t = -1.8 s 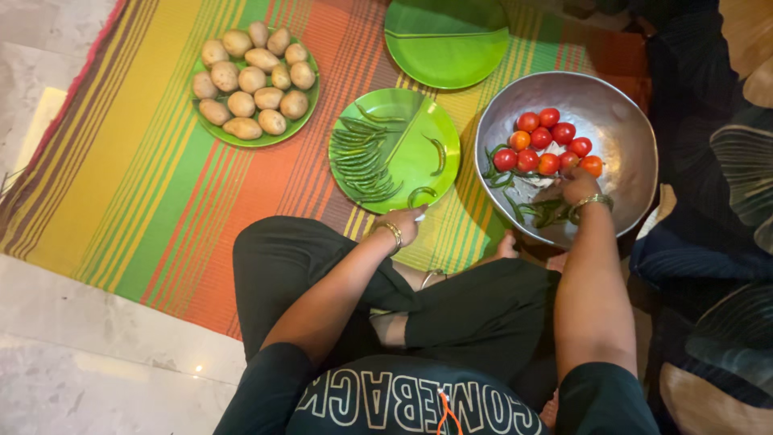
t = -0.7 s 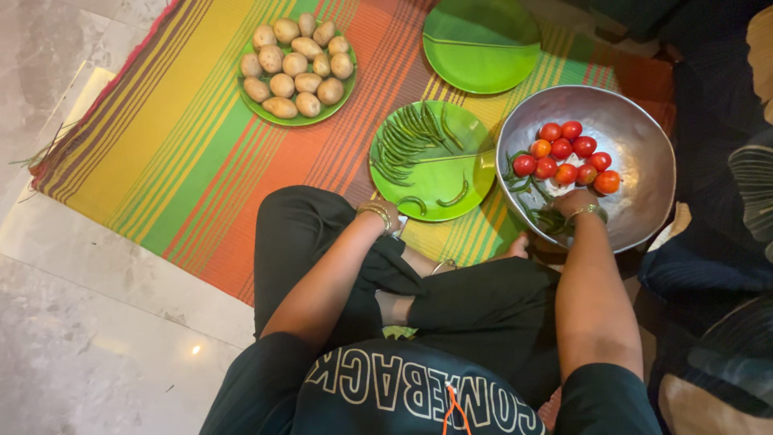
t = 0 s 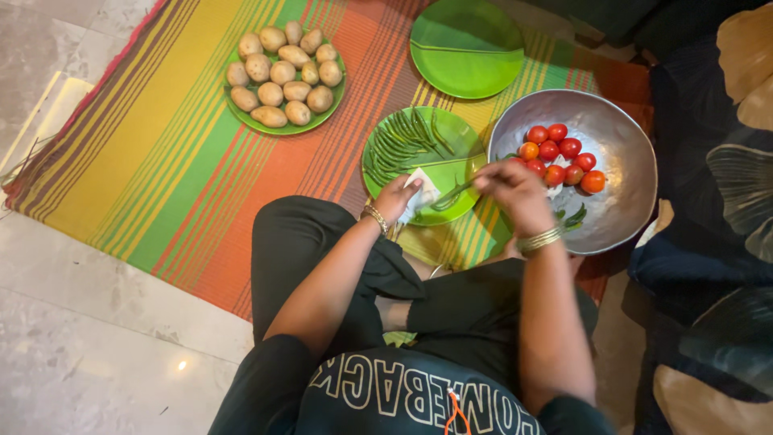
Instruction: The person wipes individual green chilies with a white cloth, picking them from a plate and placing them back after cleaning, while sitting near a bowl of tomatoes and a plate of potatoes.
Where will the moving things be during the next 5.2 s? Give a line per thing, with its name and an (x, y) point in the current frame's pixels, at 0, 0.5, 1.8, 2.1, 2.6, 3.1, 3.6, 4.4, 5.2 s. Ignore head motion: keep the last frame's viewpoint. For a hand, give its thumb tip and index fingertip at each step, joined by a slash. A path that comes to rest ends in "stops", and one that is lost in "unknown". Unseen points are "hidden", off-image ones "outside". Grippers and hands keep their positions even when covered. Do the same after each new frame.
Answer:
white cloth: (419, 193) (418, 214) (410, 200) (407, 193) (406, 198) (412, 195) (429, 193) (415, 186) (412, 180)
green chili: (454, 193) (414, 207) (417, 177) (411, 176) (418, 176) (406, 181) hidden hidden hidden
left hand: (419, 181)/(420, 184) (423, 185)/(432, 198) (400, 176)/(417, 181) (390, 170)/(405, 173) (389, 173)/(404, 175) (392, 175)/(408, 176) (423, 195)/(425, 186) (405, 179)/(412, 182) (406, 172)/(410, 183)
right hand: (483, 185)/(483, 177) (428, 192)/(432, 187) (421, 201)/(419, 195) (418, 200)/(418, 191) (428, 192)/(428, 186) (420, 198)/(421, 193) (430, 205)/(435, 196) (411, 215)/(413, 214) (416, 249)/(412, 252)

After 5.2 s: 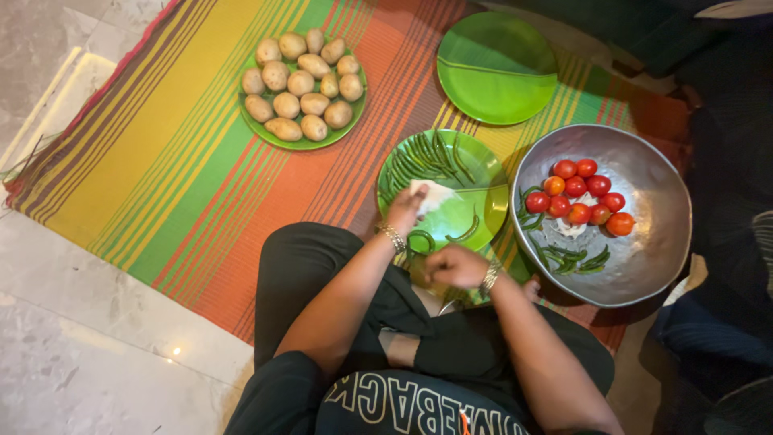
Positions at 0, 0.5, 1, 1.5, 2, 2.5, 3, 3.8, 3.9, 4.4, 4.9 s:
white cloth: (431, 197) (449, 210) (438, 194) (432, 192) (437, 197) (444, 209) (455, 203) (451, 235) (453, 238) (445, 260) (370, 215)
green chili: hidden (467, 209) (448, 231) (448, 218) hidden hidden hidden hidden hidden hidden hidden
left hand: (425, 189)/(428, 199) (447, 207)/(448, 205) (438, 194)/(431, 185) (431, 186)/(418, 175) (417, 182)/(427, 180) (439, 184)/(441, 202) (443, 199)/(438, 195) (453, 250)/(458, 247) (456, 260)/(463, 260) (419, 243)/(457, 253) (373, 208)/(384, 205)
right hand: (434, 277)/(429, 279) (467, 209)/(464, 213) (467, 239)/(469, 233) (458, 235)/(465, 228) (487, 200)/(488, 197) (455, 218)/(452, 197) (471, 203)/(469, 200) (471, 250)/(468, 244) (472, 254)/(469, 248) (468, 296)/(459, 281) (526, 311)/(529, 291)

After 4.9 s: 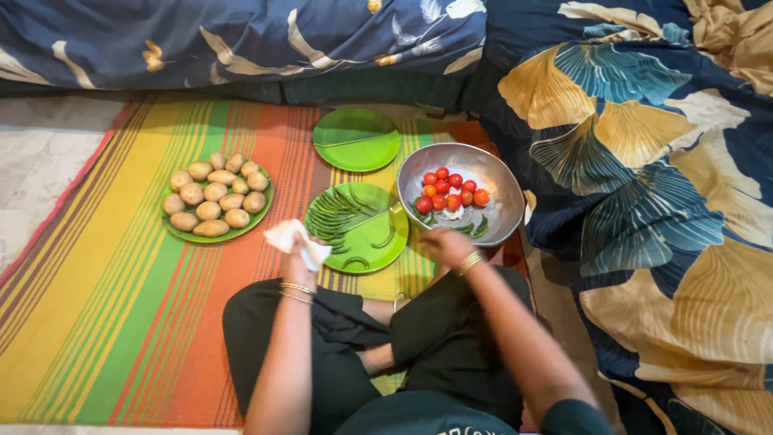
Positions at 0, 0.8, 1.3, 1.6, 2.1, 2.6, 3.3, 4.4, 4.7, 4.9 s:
white cloth: (297, 243) (300, 245) (307, 245) (305, 246) (298, 237) (317, 228) (340, 211) (334, 214) (328, 219) (327, 215)
left hand: (297, 235)/(305, 233) (304, 247)/(297, 248) (308, 259)/(299, 249) (307, 259)/(300, 254) (301, 240)/(290, 240) (319, 224)/(326, 215) (346, 208)/(348, 207) (343, 205)/(348, 208) (339, 214)/(338, 215) (332, 210)/(340, 216)
right hand: (426, 252)/(422, 241) (472, 252)/(487, 254) (514, 256)/(527, 262) (555, 279)/(569, 285) (594, 277)/(609, 285) (522, 248)/(537, 247) (438, 207)/(434, 176) (350, 208)/(348, 202) (348, 217)/(346, 212) (350, 219)/(349, 214)

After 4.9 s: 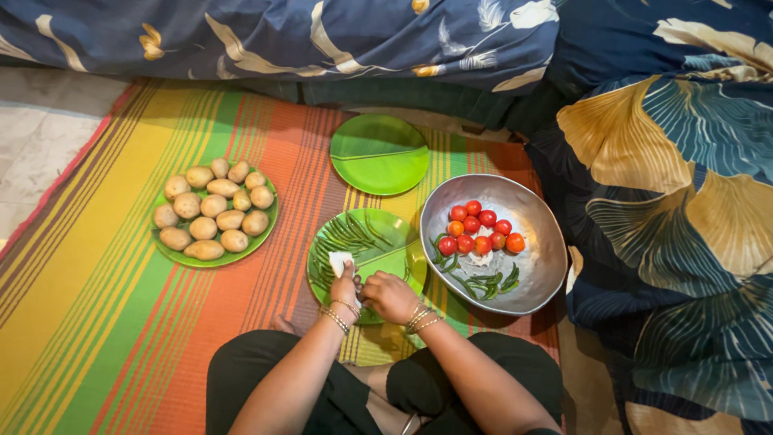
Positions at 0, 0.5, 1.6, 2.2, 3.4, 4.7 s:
white cloth: (342, 267) (337, 259) (383, 278) (378, 284) (328, 255) (354, 266)
green chili: hidden hidden (397, 266) (389, 256) (392, 279) (383, 307)
left hand: (348, 262)/(357, 269) (338, 250)/(348, 260) (387, 272)/(388, 290) (373, 265)/(389, 276) (327, 247)/(339, 258) (358, 258)/(361, 271)
right hand: (367, 306)/(366, 299) (385, 335)/(382, 332) (401, 265)/(406, 264) (398, 262)/(397, 258) (407, 278)/(407, 279) (467, 283)/(472, 281)

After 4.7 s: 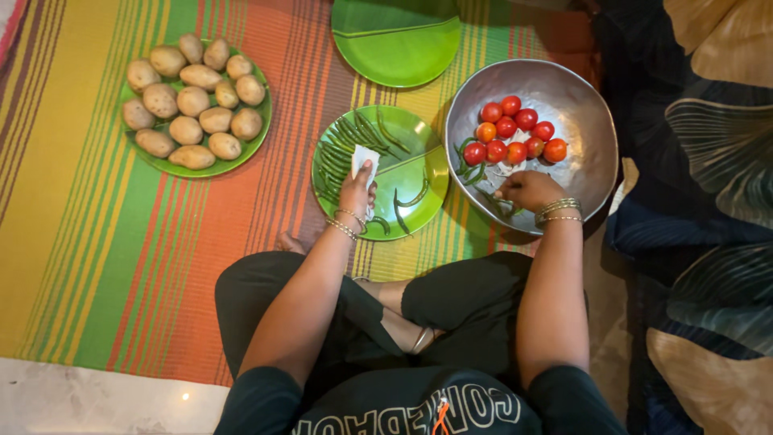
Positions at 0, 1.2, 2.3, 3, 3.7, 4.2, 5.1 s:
white cloth: (365, 170) (374, 175) (401, 197) (399, 192) (388, 185) (386, 179) (385, 179)
green chili: hidden (476, 172) (430, 176) (437, 164) (425, 154) (429, 153) (408, 184)
left hand: (368, 162)/(372, 175) (371, 162)/(384, 178) (407, 188)/(411, 198) (403, 182)/(402, 197) (363, 155)/(401, 157) (379, 160)/(399, 160) (391, 170)/(397, 165)
right hand: (499, 194)/(505, 190) (478, 160)/(478, 153) (427, 175)/(429, 171) (458, 154)/(463, 152) (456, 149)/(462, 148) (467, 146)/(469, 143) (429, 177)/(431, 171)

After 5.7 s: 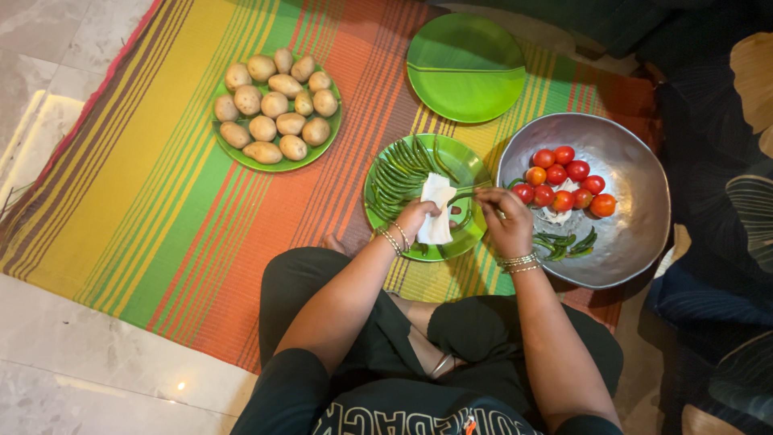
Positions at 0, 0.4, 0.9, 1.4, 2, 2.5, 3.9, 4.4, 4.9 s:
green chili: (461, 196) (465, 191) (455, 206) (471, 199) (456, 209) (462, 204) (479, 184) (470, 199) (476, 189)
left hand: (437, 212)/(451, 199) (436, 205)/(449, 194) (438, 203)/(448, 199) (448, 206)/(456, 201) (452, 213)/(453, 217) (451, 209)/(453, 223) (449, 209)/(450, 224) (450, 208)/(450, 224) (448, 202)/(450, 214)
right hand: (481, 202)/(482, 196) (492, 199)/(490, 194) (471, 211)/(467, 208) (470, 203)/(473, 197) (457, 213)/(456, 205) (467, 204)/(470, 201) (501, 190)/(507, 184) (474, 201)/(479, 201) (507, 189)/(510, 190)

